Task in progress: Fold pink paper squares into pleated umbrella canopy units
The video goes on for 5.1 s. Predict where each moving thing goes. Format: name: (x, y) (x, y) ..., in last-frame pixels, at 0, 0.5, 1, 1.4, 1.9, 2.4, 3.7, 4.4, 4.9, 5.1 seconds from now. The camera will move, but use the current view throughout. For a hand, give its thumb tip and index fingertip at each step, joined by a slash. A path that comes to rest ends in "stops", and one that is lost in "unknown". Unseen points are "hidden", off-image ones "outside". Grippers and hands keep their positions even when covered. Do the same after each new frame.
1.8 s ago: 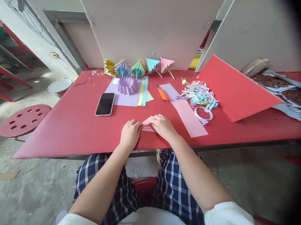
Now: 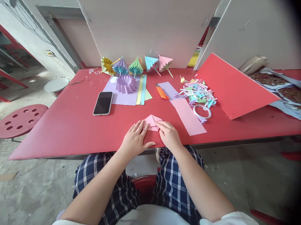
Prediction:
folded pink paper: (152, 122) (152, 122) (152, 122) (153, 122) (152, 122) (152, 122) (151, 123) (152, 122) (157, 140) (162, 144)
left hand: (155, 144)/(149, 124) (158, 142)/(150, 122) (158, 141)/(150, 121) (156, 146)/(151, 123) (160, 148)/(157, 126) (156, 148)/(151, 126) (156, 145)/(148, 123) (157, 145)/(152, 126) (150, 149)/(154, 141) (156, 157)/(160, 149)
right hand: (162, 128)/(154, 123) (162, 128)/(154, 122) (157, 130)/(151, 124) (159, 128)/(152, 122) (164, 129)/(154, 123) (161, 128)/(153, 125) (158, 129)/(152, 127) (171, 129)/(164, 127) (155, 154)/(150, 154) (160, 146)/(153, 149)

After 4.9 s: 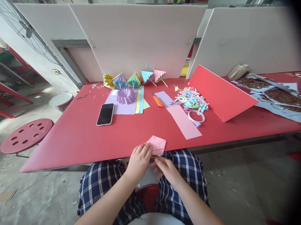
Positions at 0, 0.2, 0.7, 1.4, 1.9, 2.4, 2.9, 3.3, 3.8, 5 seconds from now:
folded pink paper: (156, 146) (161, 149) (148, 115) (142, 117) (140, 119) (138, 118) (139, 118) (138, 137) (138, 138) (141, 139)
left hand: (150, 154)/(153, 146) (156, 161)/(160, 153) (148, 118)/(135, 103) (140, 122)/(137, 112) (138, 126)/(141, 116) (137, 124)/(140, 120) (139, 124)/(140, 121) (134, 144)/(136, 137) (144, 148)/(146, 142) (136, 139)/(136, 141)
right hand: (155, 158)/(150, 160) (159, 151)/(153, 154) (151, 117)/(150, 116) (147, 120)/(144, 117) (147, 121)/(144, 121) (145, 124)/(144, 121) (147, 124)/(145, 120) (151, 138)/(147, 139) (150, 140)/(148, 143) (148, 138)/(152, 139)

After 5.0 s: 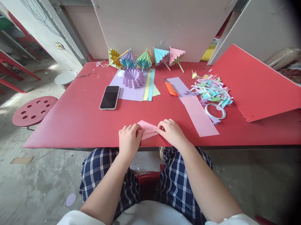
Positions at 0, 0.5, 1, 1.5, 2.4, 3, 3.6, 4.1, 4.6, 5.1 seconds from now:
left hand: (141, 129)/(141, 131) (160, 147)/(157, 132) (161, 149)/(155, 132) (158, 149)/(152, 133) (143, 150)/(137, 134) (158, 152)/(150, 131) (159, 151)/(153, 132) unknown
right hand: (155, 129)/(159, 131) (155, 129)/(159, 131) (156, 129)/(159, 131) (155, 128)/(159, 131) (152, 128)/(159, 131) (156, 128)/(160, 131) (159, 128)/(163, 131) (164, 126)/(168, 130) (164, 128)/(164, 130) (166, 127)/(165, 130)

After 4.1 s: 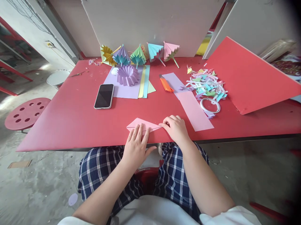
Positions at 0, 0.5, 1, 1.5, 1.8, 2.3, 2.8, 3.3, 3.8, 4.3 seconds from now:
right hand: (160, 123)/(164, 126) (159, 124)/(160, 126) (161, 124)/(161, 126) (162, 122)/(162, 126) (160, 124)/(161, 126) (165, 121)/(164, 124) (159, 136)/(150, 131) (161, 134)/(153, 128) (163, 133)/(154, 127) (167, 131)/(158, 126)

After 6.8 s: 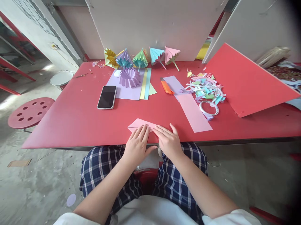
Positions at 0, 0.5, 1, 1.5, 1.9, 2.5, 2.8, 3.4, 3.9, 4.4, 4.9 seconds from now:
folded pink paper: (142, 127) (142, 127) (142, 127) (142, 127) (142, 127) (141, 128) (143, 128) (143, 124) (142, 103) (143, 107) (142, 107)
left hand: (157, 147)/(149, 128) (158, 146)/(151, 128) (156, 145)/(151, 128) (153, 144)/(151, 127) (144, 145)/(143, 130) (135, 145)/(135, 131) (136, 145)/(137, 131) (127, 134)/(116, 119) (145, 104)/(143, 104) (139, 105)/(125, 93) (140, 106)/(134, 94)
right hand: (160, 134)/(152, 130) (167, 132)/(159, 126) (152, 138)/(150, 126) (150, 143)/(151, 126) (149, 144)/(149, 128) (160, 133)/(157, 128) (160, 126)/(158, 121) (153, 123)/(154, 125) (147, 107)/(152, 101) (144, 116)/(155, 99) (147, 112)/(148, 108)

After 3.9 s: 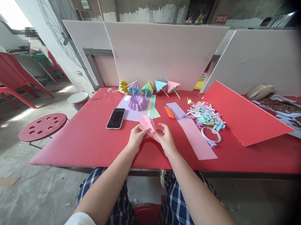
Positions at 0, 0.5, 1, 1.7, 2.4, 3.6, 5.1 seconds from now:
left hand: (151, 127)/(149, 127) (146, 128)/(135, 116) (147, 129)/(142, 118) (146, 130)/(148, 124) (144, 128)/(145, 126) (146, 128)/(144, 122) (151, 133)/(152, 133)
right hand: (153, 130)/(157, 124) (149, 138)/(160, 122) (153, 135)/(153, 131) (154, 135)/(152, 134) (152, 136)/(152, 133) (153, 136)/(152, 131) (155, 136)/(154, 127)

